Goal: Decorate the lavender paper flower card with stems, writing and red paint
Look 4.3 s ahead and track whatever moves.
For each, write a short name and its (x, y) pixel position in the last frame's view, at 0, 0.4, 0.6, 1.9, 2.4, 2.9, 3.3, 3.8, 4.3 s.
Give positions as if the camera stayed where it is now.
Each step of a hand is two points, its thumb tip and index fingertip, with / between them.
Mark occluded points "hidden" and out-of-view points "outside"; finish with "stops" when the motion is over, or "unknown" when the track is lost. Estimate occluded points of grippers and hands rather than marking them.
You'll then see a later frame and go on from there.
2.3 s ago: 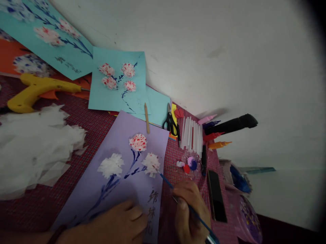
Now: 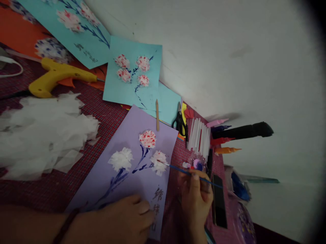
thin blue paintbrush: (188, 174) (195, 172) (181, 168) (189, 168) (191, 169) (183, 170) (186, 170) stops
right hand: (192, 174)/(188, 174) (199, 171)/(195, 172) (190, 169)/(186, 169) (196, 167)/(193, 168) (198, 167)/(195, 169) (194, 167)/(191, 169) stops

